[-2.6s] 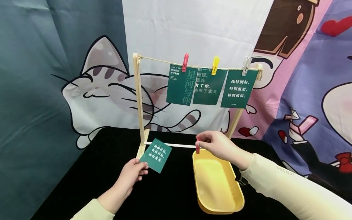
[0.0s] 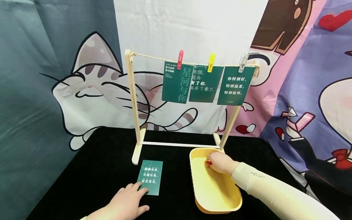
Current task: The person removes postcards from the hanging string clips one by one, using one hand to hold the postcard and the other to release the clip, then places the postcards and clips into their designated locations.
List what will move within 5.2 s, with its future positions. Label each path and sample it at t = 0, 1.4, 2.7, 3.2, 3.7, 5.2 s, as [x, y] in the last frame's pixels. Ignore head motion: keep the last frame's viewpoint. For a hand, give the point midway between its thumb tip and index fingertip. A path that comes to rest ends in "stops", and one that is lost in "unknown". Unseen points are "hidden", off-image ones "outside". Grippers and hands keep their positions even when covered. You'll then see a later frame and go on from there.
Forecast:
green postcard with three text lines and pinyin: [150, 177] [152, 189] stops
green postcard with large vertical title: [177, 82] [177, 82] [177, 86] [177, 86] [178, 88] [177, 116]
red plastic clip: [180, 60] [180, 60] [179, 63] [179, 63] [180, 62] [189, 101]
left hand: [147, 202] [158, 113] [166, 106] [166, 105] [166, 106] [164, 130]
right hand: [210, 166] [197, 86] [178, 50] [178, 53] [182, 54] [193, 98]

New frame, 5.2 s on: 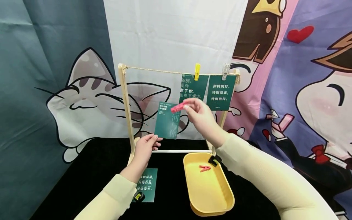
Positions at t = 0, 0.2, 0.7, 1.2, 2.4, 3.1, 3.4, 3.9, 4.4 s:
green postcard with large vertical title: [167, 121] [165, 127] [161, 156] [150, 175] [144, 182] stops
red plastic clip: [179, 108] [186, 125] [199, 163] [204, 177] stops
left hand: [157, 136] [155, 143] [148, 169] [138, 186] [138, 196] stops
right hand: [182, 104] [189, 122] [198, 161] [204, 176] [205, 179] stops

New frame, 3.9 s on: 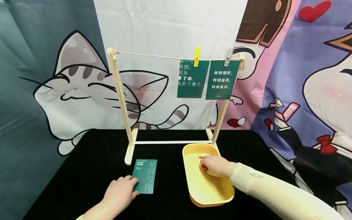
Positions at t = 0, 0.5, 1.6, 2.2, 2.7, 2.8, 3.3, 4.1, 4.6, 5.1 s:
green postcard with large vertical title: [144, 177] [144, 177] [143, 185] stops
green postcard with faded text: [193, 79] [193, 79] [193, 79] [193, 79] [193, 79] [193, 79] [192, 83] [192, 87] [189, 96] [185, 101]
left hand: [137, 191] [136, 191] [160, 149] [173, 100] [178, 93] [178, 93] [179, 98] [179, 102] [176, 109] [173, 114]
right hand: [206, 171] [206, 172] [205, 116] [209, 75] [203, 49] [200, 46] [195, 45] [196, 52] [200, 51] [203, 49]

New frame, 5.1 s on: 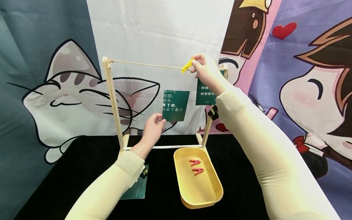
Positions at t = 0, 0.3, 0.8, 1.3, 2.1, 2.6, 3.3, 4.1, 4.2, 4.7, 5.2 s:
green postcard with faded text: [175, 106] [175, 108] [175, 109] [175, 111] [177, 113] [167, 122] [148, 151] [135, 177] stops
yellow plastic clip: [187, 66] [188, 64] [187, 66] [184, 67] [188, 58] [182, 80] [191, 156] [198, 177] stops
left hand: [164, 119] [164, 120] [164, 122] [164, 124] [165, 126] [156, 135] [135, 165] [122, 192] [121, 193] [120, 194] [129, 191]
right hand: [192, 59] [192, 59] [191, 60] [187, 59] [193, 51] [187, 74] [190, 153] [197, 182] [198, 182] [200, 184] [199, 181]

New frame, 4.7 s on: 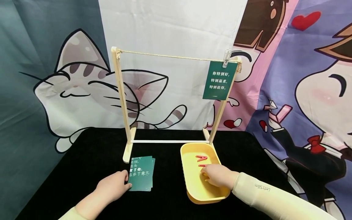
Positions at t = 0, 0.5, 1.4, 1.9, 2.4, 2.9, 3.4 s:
green postcard with faded text: [141, 174] [142, 172] [145, 172] [146, 172] [155, 183] stops
left hand: [127, 187] [136, 184] [135, 184] [141, 173] [182, 126] [204, 94] [207, 96]
right hand: [207, 180] [206, 178] [207, 176] [207, 159] [220, 99] [236, 49] [229, 46]

